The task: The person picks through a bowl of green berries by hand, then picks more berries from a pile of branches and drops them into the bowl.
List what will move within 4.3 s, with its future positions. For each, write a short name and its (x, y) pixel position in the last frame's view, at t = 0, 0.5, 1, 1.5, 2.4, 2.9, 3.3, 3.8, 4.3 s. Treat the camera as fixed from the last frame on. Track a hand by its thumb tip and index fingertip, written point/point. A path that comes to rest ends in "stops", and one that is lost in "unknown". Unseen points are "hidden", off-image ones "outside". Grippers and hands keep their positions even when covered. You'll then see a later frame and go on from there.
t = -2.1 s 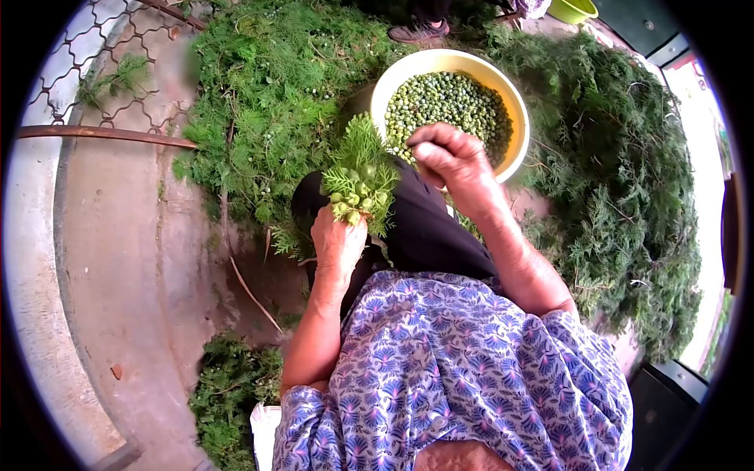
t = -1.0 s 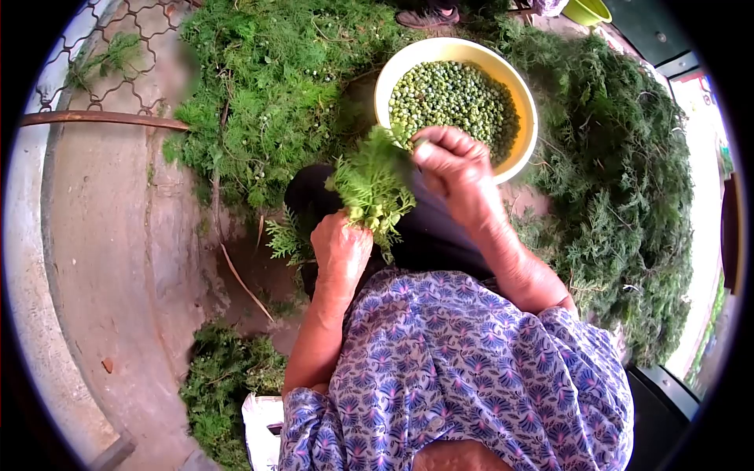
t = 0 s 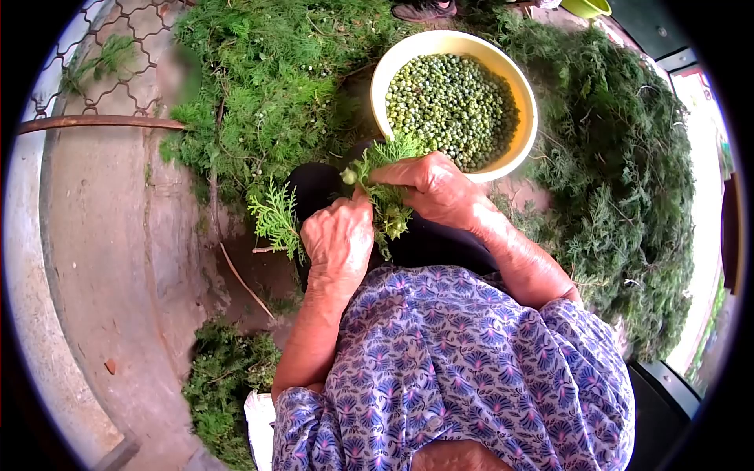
leafy cypress sprig with berries: (375, 198) (377, 199) (380, 209) (331, 162) (315, 177) (323, 178) (314, 174) stops
handful of green berries: hidden (436, 137) (427, 135) (418, 134) hidden hidden (401, 172) (395, 174) hidden
left hand: (356, 213)/(355, 198) (357, 207)/(358, 188) (357, 212)/(359, 194) (342, 189)/(344, 184) (347, 182)/(337, 174) (365, 196)/(349, 171) (337, 173)/(330, 167) (351, 177)/(339, 171) (355, 178)/(336, 169)
right hand: (405, 193)/(374, 174) (443, 117)/(437, 116) (393, 154)/(394, 153) (435, 130)/(426, 128) (399, 159)/(393, 157) (385, 169)/(381, 161) (387, 187)/(385, 170) (383, 184)/(384, 177) (373, 190)/(380, 158)

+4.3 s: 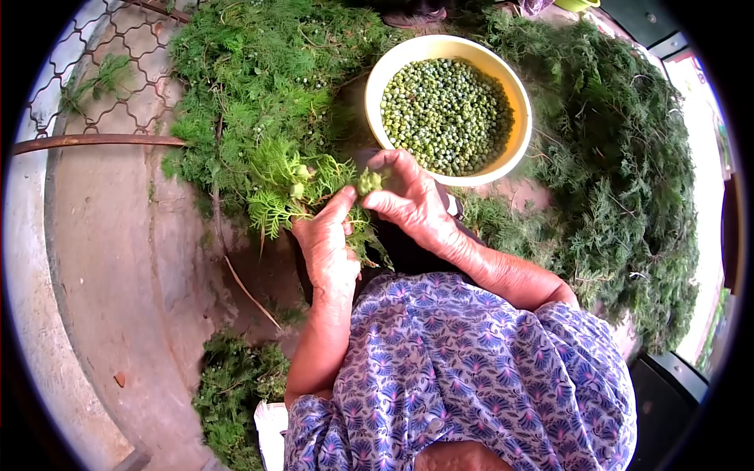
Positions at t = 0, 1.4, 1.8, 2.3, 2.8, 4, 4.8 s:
leafy cypress sprig with berries: (306, 188) (322, 175) (317, 179) (322, 191) (327, 184) (350, 184) (339, 180)
handful of green berries: hidden (431, 144) (394, 166) (468, 118) hidden hidden hidden
left hand: (348, 188)/(330, 181) (349, 178)/(347, 169) (373, 183)/(346, 166) (301, 183)/(325, 177) (332, 181)/(339, 181) (388, 191)/(378, 185) (371, 202)/(357, 191)
right hand: (365, 200)/(371, 168) (438, 129)/(431, 123) (387, 165)/(379, 156) (474, 102)/(470, 100) (421, 137)/(413, 147) (409, 158)/(408, 144) (373, 200)/(366, 174)

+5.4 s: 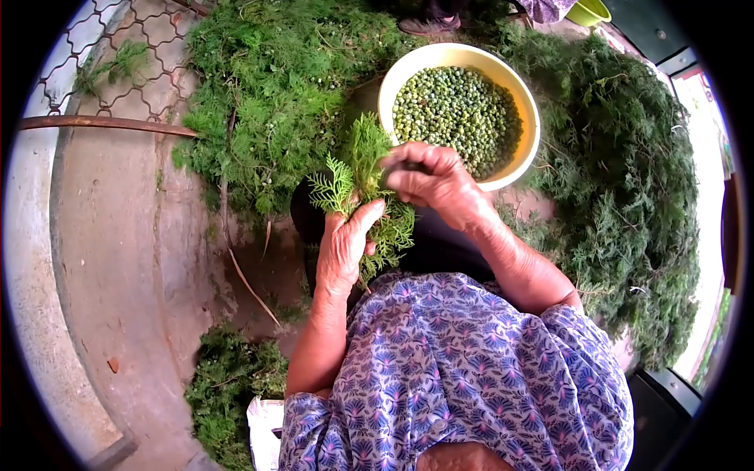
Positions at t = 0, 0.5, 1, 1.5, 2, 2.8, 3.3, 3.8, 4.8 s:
leafy cypress sprig with berries: (365, 186) (366, 191) (270, 201) (274, 194) (393, 153) hidden hidden hidden hidden
left hand: (379, 200)/(378, 194) (364, 205)/(370, 198) (247, 206)/(272, 185) (256, 196)/(274, 200) (259, 192)/(267, 179) (324, 207)/(325, 196) (396, 272)/(393, 256) (370, 236)/(373, 226) (358, 241)/(356, 229)
right hand: (394, 176)/(388, 168) (422, 124)/(408, 137) (508, 97)/(508, 80) (341, 246)/(336, 215) (466, 166)/(466, 187) (597, 156)/(590, 149) (455, 153)/(444, 148) (437, 170)/(428, 165) (535, 179)/(531, 169)

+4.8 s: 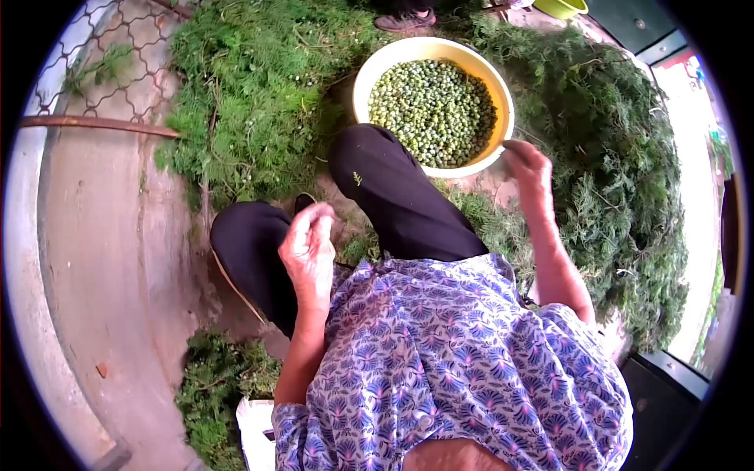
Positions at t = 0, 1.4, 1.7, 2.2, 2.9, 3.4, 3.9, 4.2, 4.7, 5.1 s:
bright green cypress sprig: hidden hidden hidden hidden (275, 118) (276, 122) (212, 84) (200, 90) stops
right hand: (506, 153)/(502, 144) (338, 177)/(325, 171) (322, 183)/(308, 181) (287, 211)/(281, 201) (282, 144)/(281, 140) (288, 138)/(286, 132) (200, 99)/(217, 108) (186, 123)/(201, 103) (196, 121)/(212, 92) (210, 98)/(214, 77)

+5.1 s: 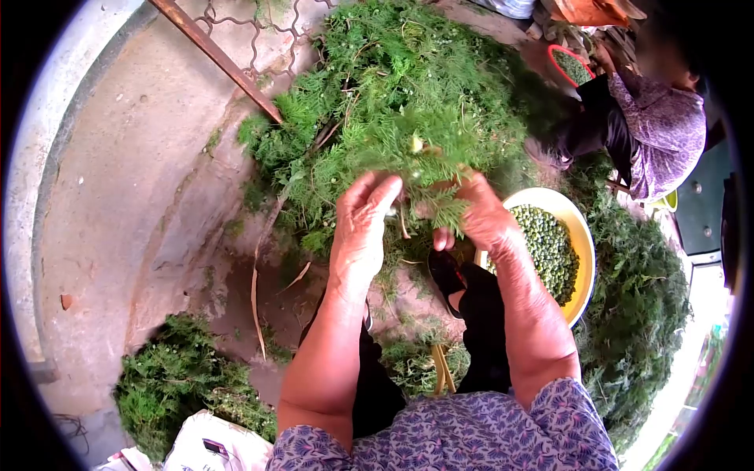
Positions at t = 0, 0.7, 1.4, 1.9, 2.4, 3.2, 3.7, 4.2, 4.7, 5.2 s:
bright green cypress sprig: (422, 165) (412, 153) (404, 161) (396, 168) (357, 170) (377, 170) (441, 188) hidden hidden hidden
left hand: (395, 181)/(403, 179) (414, 188)/(415, 187) (413, 194)/(413, 195) (426, 201)/(427, 195) (379, 180)/(380, 173) (379, 181)/(390, 176) (382, 185)/(385, 177) (464, 274)/(468, 264) (418, 285)/(413, 275) (390, 287)/(390, 258)
right hand: (426, 201)/(428, 155) (417, 191)/(429, 185) (470, 151)/(469, 142) (453, 143)/(448, 155) (396, 214)/(404, 189) (547, 226)/(549, 211) (500, 237)/(494, 247) (606, 249)/(601, 247) (378, 229)/(377, 226) (363, 209)/(367, 196)

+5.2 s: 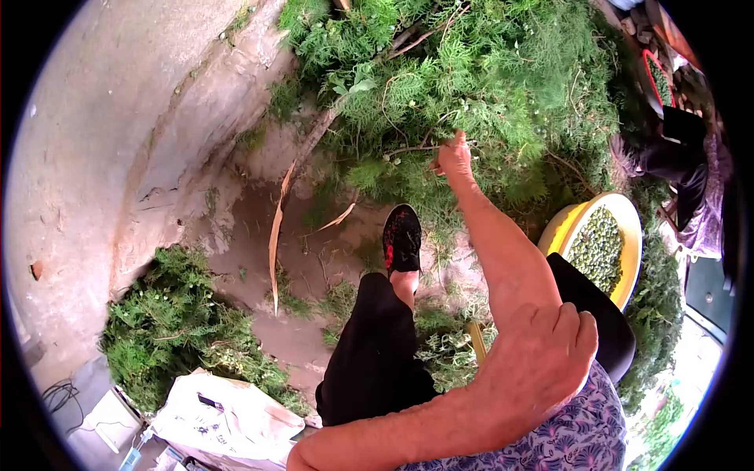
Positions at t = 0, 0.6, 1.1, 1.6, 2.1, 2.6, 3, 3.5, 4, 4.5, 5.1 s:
large forked cypress branch: (430, 146) (456, 144) (547, 156) (628, 419) (537, 444) (523, 421) (520, 417) (519, 401) (526, 408) (549, 438) (565, 430)
left hand: (568, 355)/(581, 315) (568, 340)/(576, 321) (504, 339)/(508, 330) outside outside (474, 465)/(489, 460) (478, 461)/(489, 457) (472, 457)/(477, 450) (477, 465)/(487, 458) (484, 459)/(500, 451) (529, 457)/(541, 454)
right hand: (442, 150)/(448, 135) (470, 134)/(471, 136) (563, 126)/(571, 126) (677, 397)/(688, 379) (587, 418)/(584, 411) (538, 456)/(529, 457) (519, 450)/(519, 451) (516, 450)/(516, 445) (514, 460)/(521, 455) (561, 452)/(557, 447) (553, 460)/(557, 456)

